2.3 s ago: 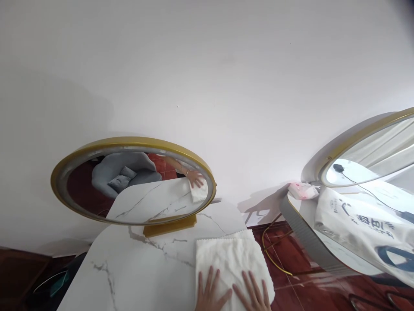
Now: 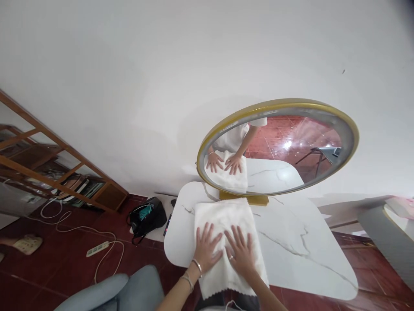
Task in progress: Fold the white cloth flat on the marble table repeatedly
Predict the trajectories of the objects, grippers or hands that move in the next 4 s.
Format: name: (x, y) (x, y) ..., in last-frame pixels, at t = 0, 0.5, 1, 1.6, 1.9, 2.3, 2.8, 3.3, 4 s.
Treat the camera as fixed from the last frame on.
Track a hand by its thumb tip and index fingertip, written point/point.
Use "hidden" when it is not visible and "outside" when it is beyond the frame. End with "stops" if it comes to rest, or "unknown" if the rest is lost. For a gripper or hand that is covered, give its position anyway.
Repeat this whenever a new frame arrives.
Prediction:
white cloth: (226, 245) (245, 248) (200, 227) (198, 203) (195, 208) (191, 229) (224, 231) (242, 243) (221, 178)
left hand: (221, 250)/(223, 233) (239, 254)/(241, 238) unknown
right hand: (229, 246)/(225, 232) (243, 250)/(243, 234) (201, 221)/(197, 211) (201, 198)/(203, 189) (196, 203)/(196, 195) (191, 236)/(186, 225) (229, 240)/(226, 229) (254, 235)/(253, 231) (222, 185)/(225, 177)

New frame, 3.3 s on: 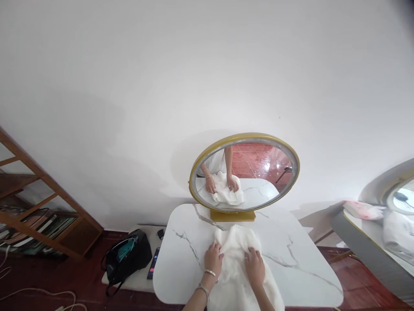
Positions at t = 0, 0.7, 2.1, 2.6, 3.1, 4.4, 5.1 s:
white cloth: (237, 266) (211, 194) (229, 157) (264, 152) (272, 172) (245, 215) (236, 218)
right hand: (248, 255)/(247, 251) (213, 201)/(215, 194) (228, 153)/(230, 140) (274, 147)/(281, 137) (285, 174)/(298, 167) (250, 220)/(249, 213) (240, 223)/(237, 221)

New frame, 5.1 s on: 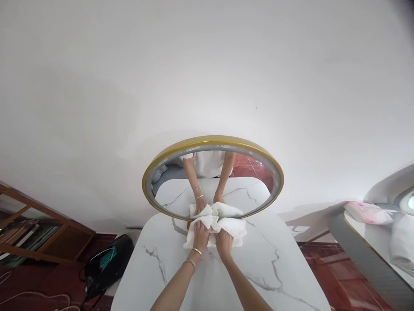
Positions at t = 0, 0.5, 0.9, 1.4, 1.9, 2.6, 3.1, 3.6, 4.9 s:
white cloth: (217, 228) (230, 217) (228, 188) (230, 182) (217, 218) (211, 231) (185, 204) (197, 184) (176, 251)
left hand: (207, 229)/(211, 226) (215, 213)/(217, 211) (218, 187)/(219, 178) (215, 177)/(218, 167) (206, 213)/(210, 210) (196, 230)/(198, 225) (175, 207)/(172, 199) (179, 184)/(182, 170) (162, 257)/(174, 246)
right hand: (220, 234)/(218, 231) (231, 214)/(236, 208) (230, 189)/(244, 180) (227, 178)/(237, 164) (224, 215)/(223, 207) (213, 230)/(209, 224) (191, 211)/(191, 201) (204, 179)/(200, 172) (190, 247)/(206, 226)

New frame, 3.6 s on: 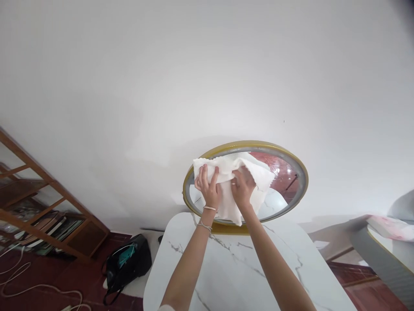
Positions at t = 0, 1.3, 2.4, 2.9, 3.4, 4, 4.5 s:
white cloth: (230, 181) (208, 241) (197, 301) (191, 288) (244, 285) (299, 267) (296, 262)
left hand: (215, 180)/(217, 168) (196, 246)/(207, 237) (168, 257)/(172, 247) (170, 259)/(169, 251) (221, 268)/(223, 255) (271, 241)/(272, 227) (276, 246)/(275, 237)
right hand: (236, 177)/(232, 171) (220, 240)/(234, 222) (237, 266)/(235, 262) (219, 256)/(221, 250) (274, 263)/(271, 257) (310, 232)/(312, 227) (287, 248)/(286, 236)

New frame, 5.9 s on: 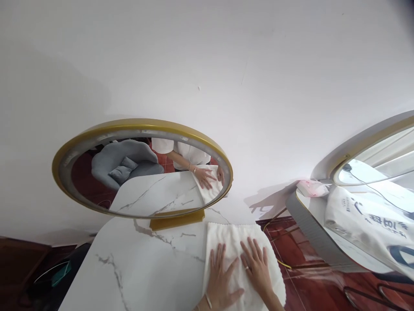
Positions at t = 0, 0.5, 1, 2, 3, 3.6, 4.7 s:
white cloth: (241, 266) (237, 272) (236, 245) (173, 275) (200, 274) (145, 294) (130, 249)
left hand: (242, 292)/(237, 259) (236, 301)/(236, 268) (232, 246)/(231, 230) (167, 283)/(168, 261) outside/(195, 266) outside/(139, 287) (120, 248)/(122, 233)
right hand: (244, 256)/(241, 241) (240, 280)/(239, 260) (235, 237)/(233, 225) (176, 270)/(174, 253) (202, 254)/(203, 239) (148, 263)/(150, 244) (142, 225)/(142, 214)

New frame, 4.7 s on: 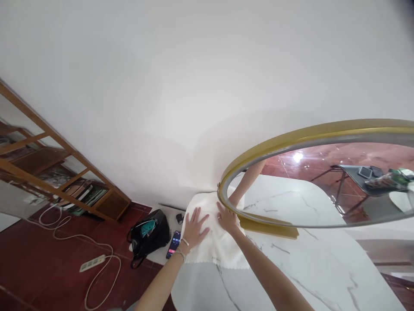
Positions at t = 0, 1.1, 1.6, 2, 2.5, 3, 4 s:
white cloth: (213, 232) (218, 288) (256, 271) (239, 259) (238, 271) (231, 218) (269, 172)
left hand: (207, 227)/(209, 215) (212, 292)/(215, 271) (250, 260)/(256, 249) (226, 242)/(231, 235) (228, 237)/(227, 235) (225, 216)/(213, 206) (254, 161)/(246, 141)
right hand: (220, 213)/(219, 202) (223, 289)/(218, 271) (261, 265)/(258, 249) (239, 251)/(236, 236) (251, 244)/(249, 240) (250, 226)/(251, 217) (253, 175)/(258, 166)

